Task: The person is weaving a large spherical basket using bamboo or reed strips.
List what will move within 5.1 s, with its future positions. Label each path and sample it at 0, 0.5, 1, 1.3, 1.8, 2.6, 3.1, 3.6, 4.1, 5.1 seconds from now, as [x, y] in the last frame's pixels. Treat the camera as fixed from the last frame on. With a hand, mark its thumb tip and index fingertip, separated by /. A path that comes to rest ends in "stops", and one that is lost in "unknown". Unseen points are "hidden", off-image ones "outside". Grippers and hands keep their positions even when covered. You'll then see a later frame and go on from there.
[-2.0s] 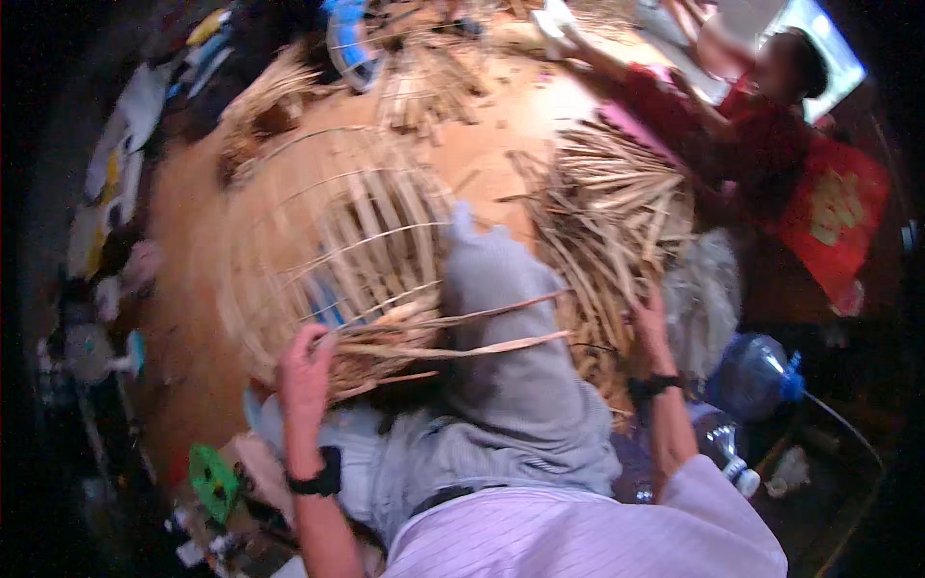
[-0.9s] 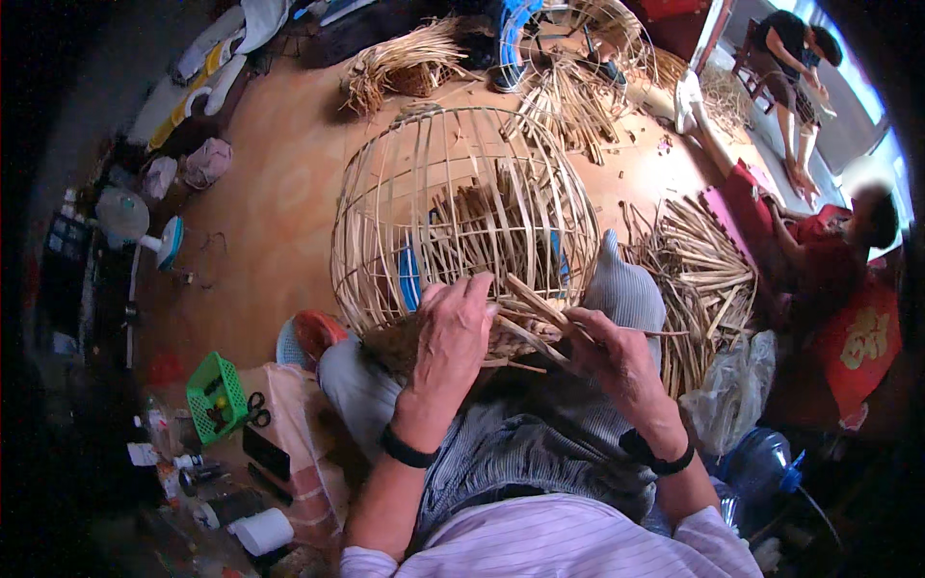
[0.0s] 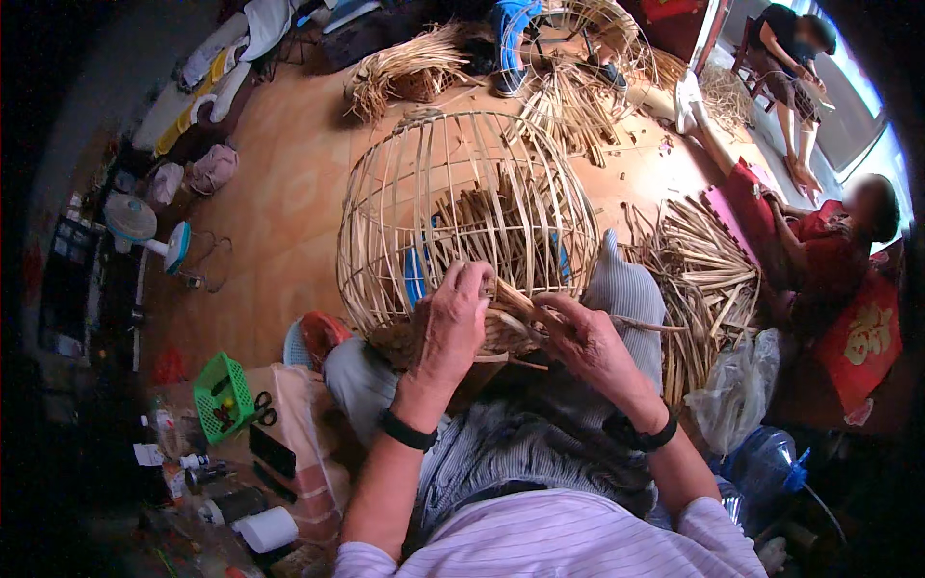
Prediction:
flat dried reed strip: [517, 301] [513, 305] [523, 301] [514, 325] [557, 306] [562, 303] hidden hidden hidden hidden
left hand: [482, 303]/[485, 270] [476, 309]/[482, 300] [482, 310]/[491, 287] [477, 307]/[490, 280] [483, 302]/[493, 290] [492, 301]/[500, 288] [492, 302]/[497, 291] [506, 304]/[499, 290] [492, 299]/[493, 284] [527, 326]/[509, 290]
right hand: [553, 333]/[540, 302] [556, 332]/[543, 301] [563, 319]/[565, 307] [552, 355]/[555, 344] [557, 344]/[569, 316] [540, 346]/[539, 333] [531, 288]/[549, 284] [549, 320]/[558, 300] [502, 274]/[510, 276] [507, 282]/[515, 262]

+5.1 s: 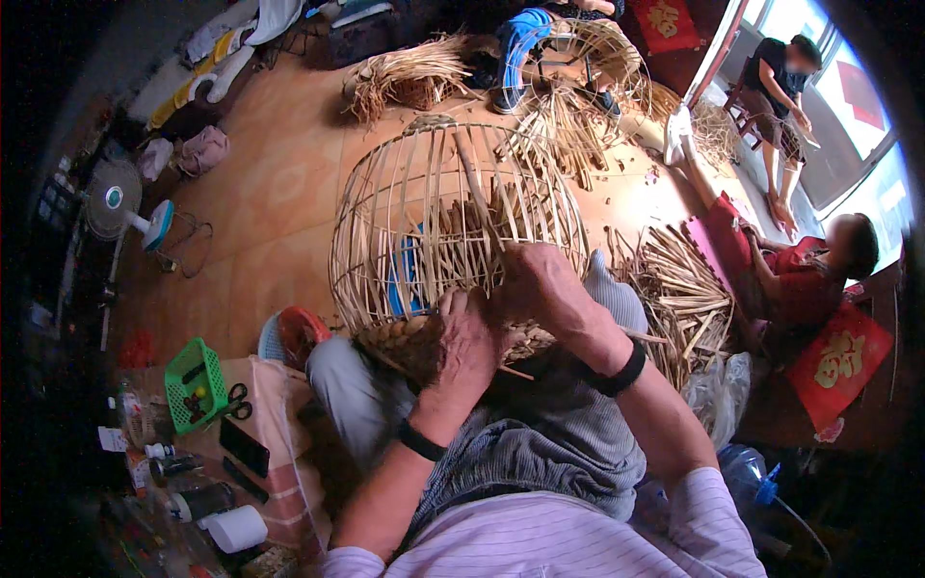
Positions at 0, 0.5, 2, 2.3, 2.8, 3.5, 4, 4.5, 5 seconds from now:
round woven reed basket frame: [460, 243] [460, 241] [458, 244] [459, 244] [458, 243] [471, 236] [479, 239] [479, 249] [465, 260]
left hand: [516, 335]/[501, 299] [485, 340]/[496, 303] [493, 316]/[493, 299] [496, 313]/[494, 280] [501, 328]/[496, 293] [471, 310]/[484, 290] [488, 304]/[478, 303] [471, 369]/[453, 357] [480, 389]/[460, 387]
right hand: [500, 291]/[509, 273] [517, 306]/[525, 264] [514, 315]/[519, 264] [512, 312]/[517, 289] [518, 314]/[521, 300] [527, 340]/[527, 323] [512, 356]/[515, 350] [493, 399]/[497, 388] [494, 418]/[499, 409]

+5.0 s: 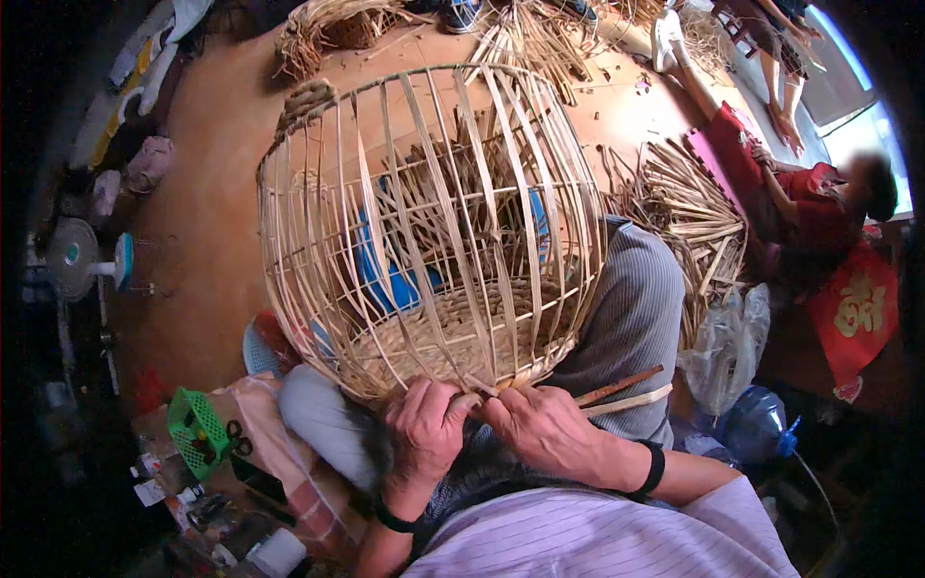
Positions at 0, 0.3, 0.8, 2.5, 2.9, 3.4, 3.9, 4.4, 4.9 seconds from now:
round woven reed basket frame: [431, 234] [428, 236] [416, 227] [437, 217] [437, 208] [440, 210] [440, 209] [434, 210] [442, 208]
left hand: [476, 395]/[451, 395] [478, 399]/[459, 401] [460, 354]/[439, 358] [365, 321]/[363, 308] [350, 323]/[349, 314] [354, 325]/[350, 318] [357, 326]/[350, 320] [354, 328]/[350, 320] [361, 327]/[355, 320]
right hand: [497, 423]/[501, 413] [516, 435]/[514, 420] [507, 398]/[506, 382] [660, 342]/[659, 345] [635, 342]/[641, 337] [628, 347]/[639, 344] [624, 345]/[629, 345] [631, 362]/[633, 359] [639, 365]/[647, 358]

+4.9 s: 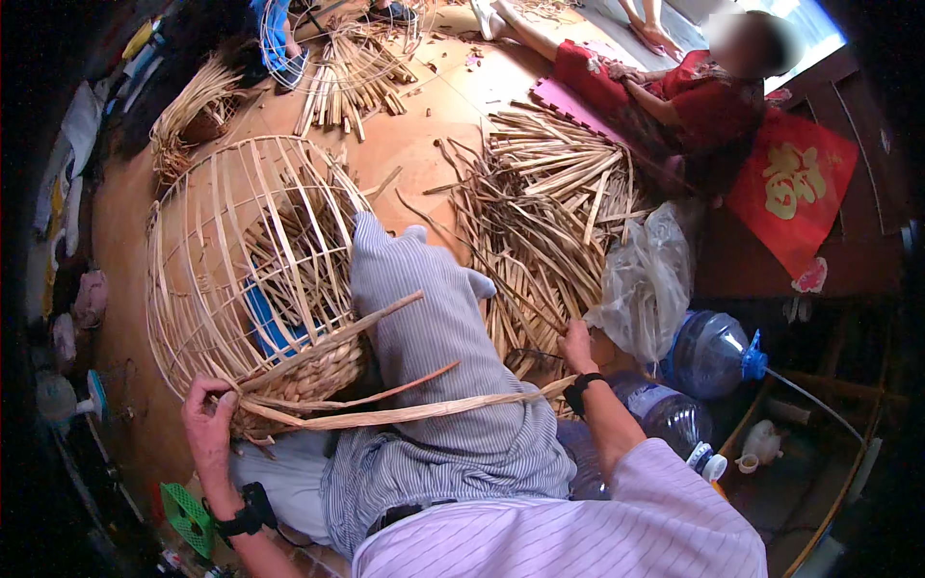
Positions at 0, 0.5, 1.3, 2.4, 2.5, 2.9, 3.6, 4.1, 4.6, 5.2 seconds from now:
round woven reed basket frame: [257, 282] [255, 284] [235, 305] [205, 324] [209, 320] [215, 317] stops
long tapered reed strip: [506, 286] [542, 271] [537, 299] [283, 407] [287, 398] [345, 403] [428, 417] [424, 416] [324, 410] [306, 409]
left hand: [231, 398]/[224, 394] [234, 396]/[227, 390] [232, 384]/[236, 374] [248, 392]/[220, 351] [245, 392]/[221, 348] [252, 372]/[238, 348] [256, 387]/[245, 373] [258, 395]/[247, 382] [256, 388]/[241, 368] [257, 386]/[244, 364]
right hand: [560, 336]/[565, 326] [602, 326]/[614, 304] [557, 335]/[551, 320] [270, 379]/[256, 352] [273, 378]/[264, 349] [253, 361]/[259, 347] [274, 387]/[265, 372] [290, 401]/[270, 380] [325, 388]/[311, 358] [299, 391]/[283, 363]

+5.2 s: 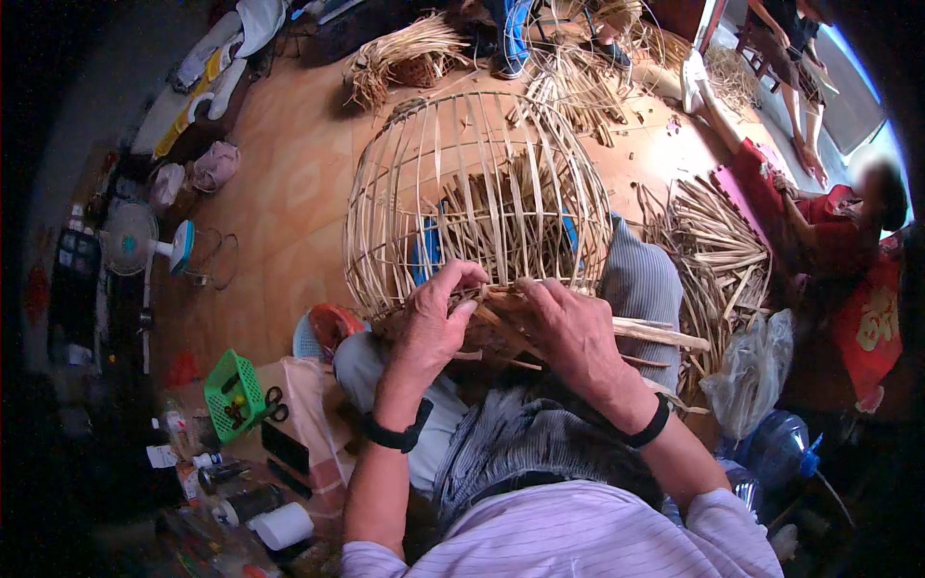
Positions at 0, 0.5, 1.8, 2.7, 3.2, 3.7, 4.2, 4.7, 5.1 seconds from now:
round woven reed basket frame: [477, 220] [471, 224] [455, 233] [453, 229] [476, 222] [490, 217] [484, 220] [474, 225] [470, 223]
left hand: [472, 302]/[477, 275] [472, 302]/[480, 275] [496, 280]/[492, 261] [482, 278]/[491, 258] [495, 294]/[489, 280] [485, 292]/[482, 285] [481, 284]/[481, 282] [486, 276]/[489, 275] [480, 276]/[492, 263]
right hand: [521, 323]/[526, 291] [516, 333]/[525, 311] [511, 339]/[517, 317] [512, 293]/[512, 273] [508, 308]/[527, 306] [516, 323]/[519, 304] [515, 324]/[506, 294] [512, 316]/[501, 290] [528, 328]/[500, 296]

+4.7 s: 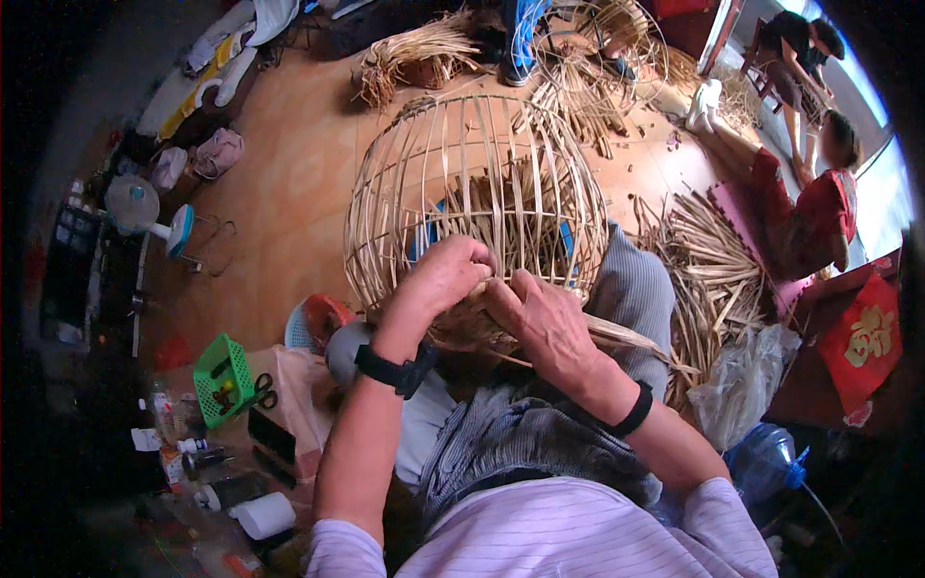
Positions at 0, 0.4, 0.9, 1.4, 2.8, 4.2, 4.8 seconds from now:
left hand: [484, 273]/[486, 272] [478, 272]/[491, 262] [484, 271]/[487, 267] [478, 273]/[480, 270] [480, 266]/[475, 253] [488, 283]/[484, 261] [492, 281]/[490, 262]
right hand: [507, 312]/[499, 286] [522, 325]/[497, 292] [519, 315]/[494, 280] [508, 326]/[500, 293] [506, 270]/[504, 264] [517, 277]/[520, 257] [527, 256]/[530, 235]

